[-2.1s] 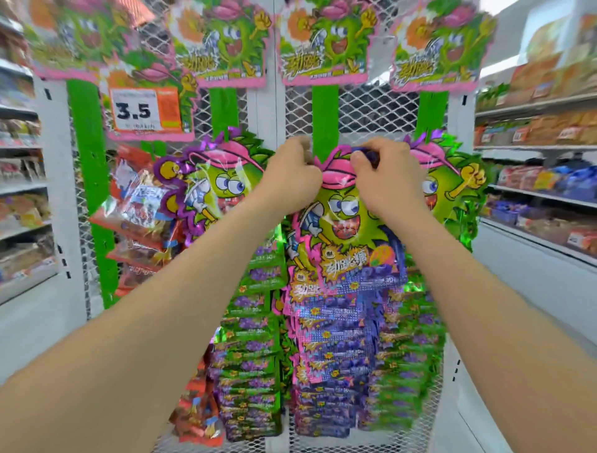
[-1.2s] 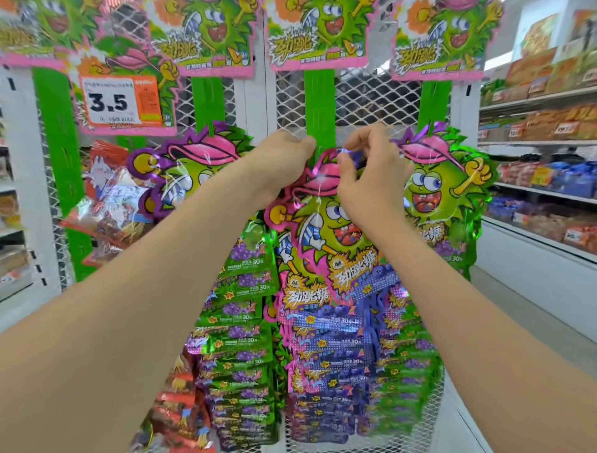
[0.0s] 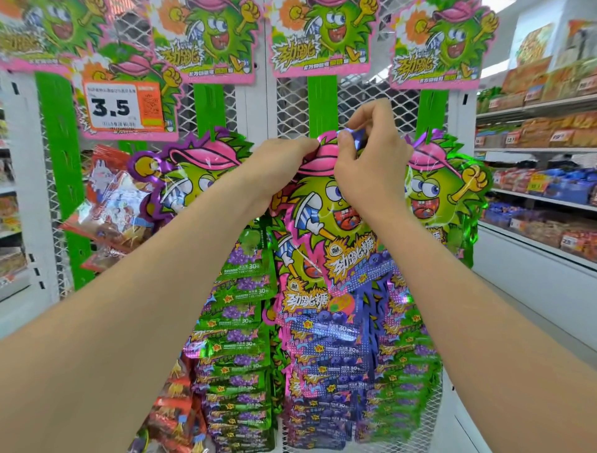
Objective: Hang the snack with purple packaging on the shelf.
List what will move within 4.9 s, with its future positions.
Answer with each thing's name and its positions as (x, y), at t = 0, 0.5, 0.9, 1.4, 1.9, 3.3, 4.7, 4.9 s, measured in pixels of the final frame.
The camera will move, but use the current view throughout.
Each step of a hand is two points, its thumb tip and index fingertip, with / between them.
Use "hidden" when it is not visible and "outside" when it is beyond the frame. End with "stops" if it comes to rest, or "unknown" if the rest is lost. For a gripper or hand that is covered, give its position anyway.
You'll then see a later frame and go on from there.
pink and blue cartoon candy bag: (336, 213) (334, 234) (235, 304) stops
purple grape gummy pouch: hidden hidden hidden outside outside (74, 434) (15, 398) (37, 389)
left hand: (325, 142)/(319, 156) (314, 159)/(306, 177) (279, 269)/(287, 257) outside outside (91, 366)/(97, 345) (51, 323)/(61, 331) (54, 356)/(55, 328)
right hand: (344, 136)/(352, 126) (336, 165)/(346, 151) (302, 324)/(291, 314) outside outside (128, 394)/(109, 428) (82, 344)/(79, 369) (89, 381)/(99, 381)

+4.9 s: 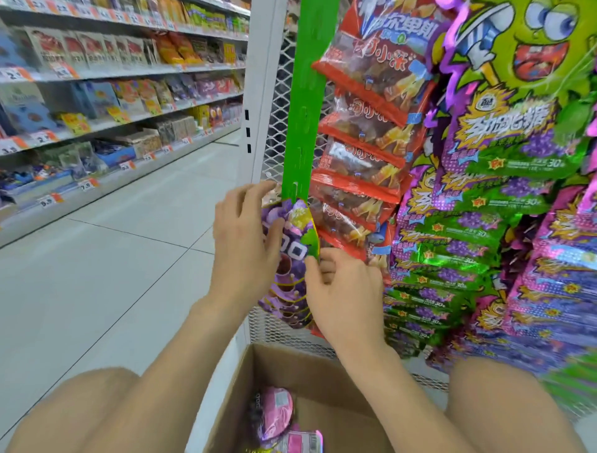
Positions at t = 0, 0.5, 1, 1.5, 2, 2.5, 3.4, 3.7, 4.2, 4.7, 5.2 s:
purple grape gummy pouch: (287, 248) (293, 268) stops
purple grape gummy pouch: outside outside outside (310, 422) (309, 368) (326, 272) (295, 202) (291, 219) (285, 224) stops
purple grape gummy pouch: (273, 413) (279, 410) (284, 406) (277, 409) stops
left hand: (276, 221)/(277, 194) (290, 412)/(284, 419) (280, 407)/(277, 411) (304, 395)/(291, 413) (313, 342)/(305, 351) (290, 199)/(284, 167) (290, 150)/(299, 158) (286, 157)/(299, 168) (275, 247)/(274, 214) (273, 443)/(268, 447) (274, 437)/(275, 437)
right hand: (310, 254)/(311, 256) outside outside (319, 421)/(319, 423) (343, 345)/(347, 320) (345, 250)/(346, 242) (310, 160)/(316, 142) (316, 174)/(318, 156) (332, 286)/(324, 273) outside (322, 446)/(317, 446)

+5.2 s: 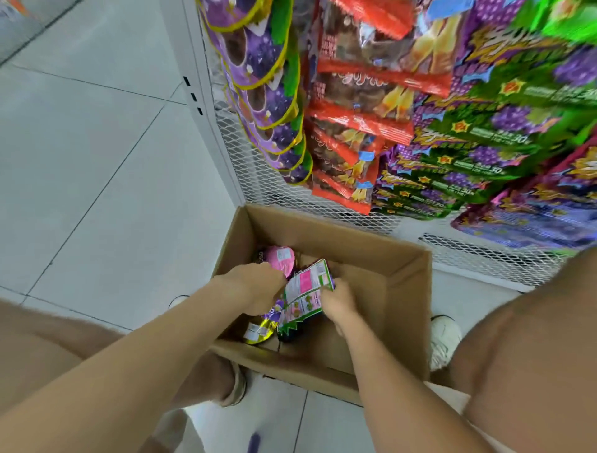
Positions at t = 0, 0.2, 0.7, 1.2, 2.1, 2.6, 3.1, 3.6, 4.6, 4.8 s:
pink and blue cartoon candy bag: (304, 297) (328, 303) (459, 358) hidden hidden hidden hidden hidden hidden hidden
left hand: (270, 291)/(273, 291) (269, 311)/(293, 279) (389, 245)/(351, 241) unknown
right hand: (322, 295)/(318, 294) (352, 276)/(349, 275) (454, 238)/(439, 253) unknown

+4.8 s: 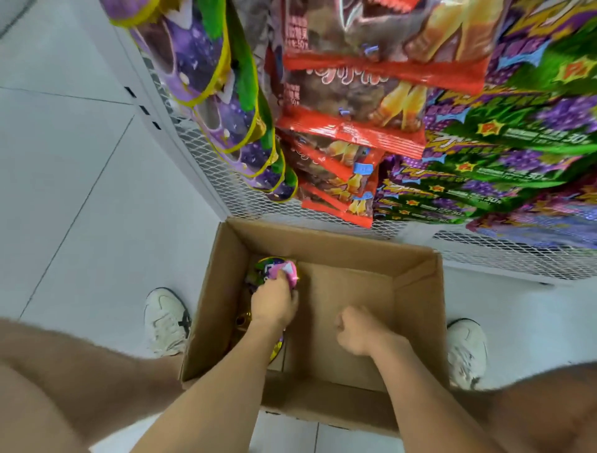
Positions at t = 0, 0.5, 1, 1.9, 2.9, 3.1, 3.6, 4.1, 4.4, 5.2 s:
purple grape gummy pouch: (282, 275) (298, 297) (273, 178) hidden hidden hidden hidden hidden hidden hidden
left hand: (292, 290)/(282, 279) (275, 279)/(267, 304) (202, 186)/(191, 152) unknown
right hand: (344, 333)/(339, 328) (310, 323)/(327, 285) (334, 172)/(348, 152) unknown

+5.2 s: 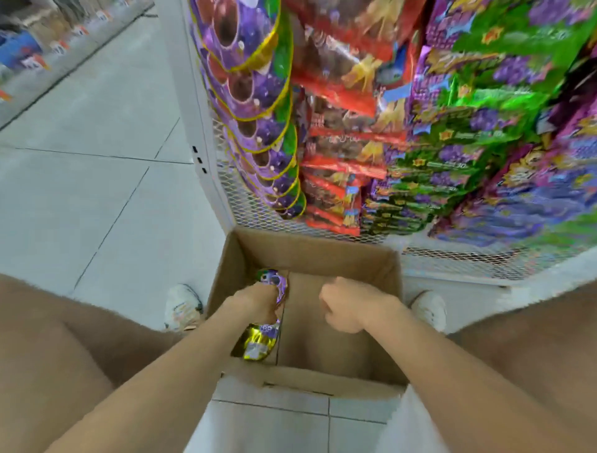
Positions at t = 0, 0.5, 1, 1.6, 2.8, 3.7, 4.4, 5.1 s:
dark purple gummy pouch with gold back: (260, 340) (267, 339) (279, 327) (304, 245) hidden outside outside outside
purple grape gummy pouch: (272, 283) (272, 283) (272, 283) (272, 283) (272, 283) (272, 283) (272, 293) (282, 299)
left hand: (281, 317)/(270, 306) (283, 346)/(251, 315) (286, 319)/(282, 317) (287, 233)/(286, 221) unknown
right hand: (330, 311)/(332, 308) (333, 332)/(332, 334) (324, 324)/(323, 314) (316, 234)/(328, 247) unknown

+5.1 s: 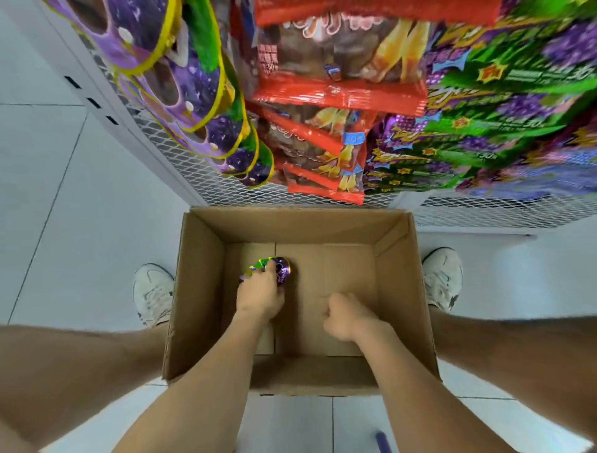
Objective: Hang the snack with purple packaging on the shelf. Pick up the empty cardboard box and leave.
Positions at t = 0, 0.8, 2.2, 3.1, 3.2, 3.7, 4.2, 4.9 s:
purple grape gummy pouch: (271, 271) (290, 285) hidden hidden hidden hidden hidden hidden
open cardboard box: (300, 301) (300, 301) (300, 301) (300, 301) (300, 301) (300, 301) (303, 295) (93, 383)
left hand: (276, 289)/(270, 269) (262, 239)/(267, 213) unknown
right hand: (332, 320)/(329, 321) (318, 297)/(310, 267) unknown

